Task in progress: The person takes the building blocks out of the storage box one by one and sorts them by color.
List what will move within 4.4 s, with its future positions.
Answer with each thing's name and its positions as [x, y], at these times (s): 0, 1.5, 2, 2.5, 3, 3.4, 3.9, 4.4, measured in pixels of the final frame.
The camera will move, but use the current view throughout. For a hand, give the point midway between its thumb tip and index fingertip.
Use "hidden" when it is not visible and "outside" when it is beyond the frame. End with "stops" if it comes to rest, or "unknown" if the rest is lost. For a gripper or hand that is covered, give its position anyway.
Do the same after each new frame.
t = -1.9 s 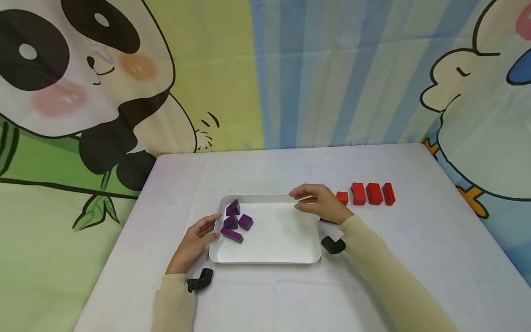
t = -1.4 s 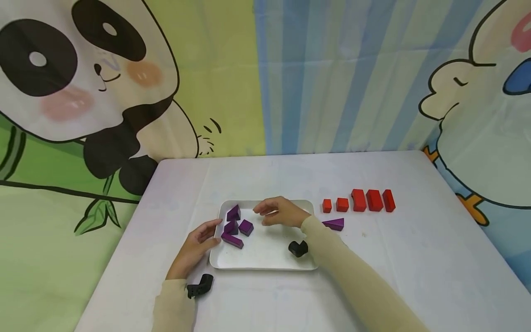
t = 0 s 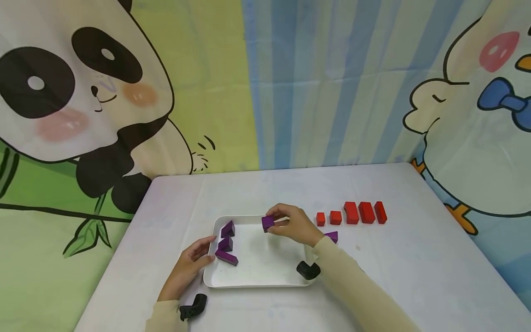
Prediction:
purple cube block: [268, 223] [350, 233] stops
right hand: [266, 225] [349, 235] [348, 234] [313, 224] [265, 219] [244, 222] [233, 225] [229, 227]

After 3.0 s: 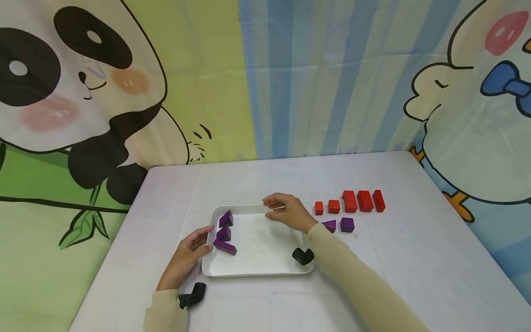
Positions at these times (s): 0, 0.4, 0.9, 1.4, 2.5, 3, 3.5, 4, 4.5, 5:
purple wedge block: [226, 219] [226, 219] [226, 219] [226, 219] [241, 207] [291, 207] [340, 210] [366, 217] [365, 222] [365, 223]
right hand: [263, 210] [241, 213] [231, 216] [226, 218] [244, 205] [295, 205] [345, 208] [371, 216] [369, 220] [346, 213]

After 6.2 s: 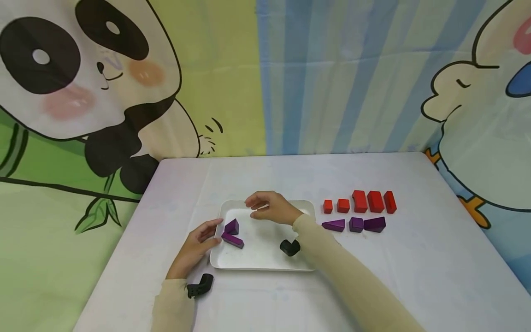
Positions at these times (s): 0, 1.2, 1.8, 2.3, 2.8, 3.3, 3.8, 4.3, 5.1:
purple wedge block: [231, 227] [237, 223] [264, 209] [293, 203] [327, 203] [364, 210] [392, 214] [397, 223] [397, 224]
right hand: [246, 211] [234, 222] [262, 207] [293, 202] [328, 201] [367, 207] [398, 211] [399, 219] [385, 204]

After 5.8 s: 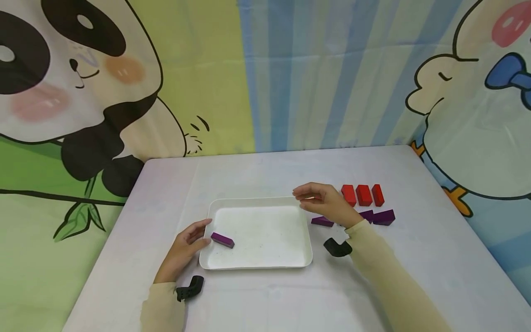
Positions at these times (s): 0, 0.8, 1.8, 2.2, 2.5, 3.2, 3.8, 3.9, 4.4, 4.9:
long purple bar block: [222, 240] [222, 240] [222, 240] [223, 240] [225, 237] [265, 211] [329, 199] [341, 197] [389, 197] [404, 206]
right hand: [295, 199] [231, 229] [221, 246] [221, 245] [222, 242] [259, 215] [323, 200] [335, 198] [382, 197] [400, 206]

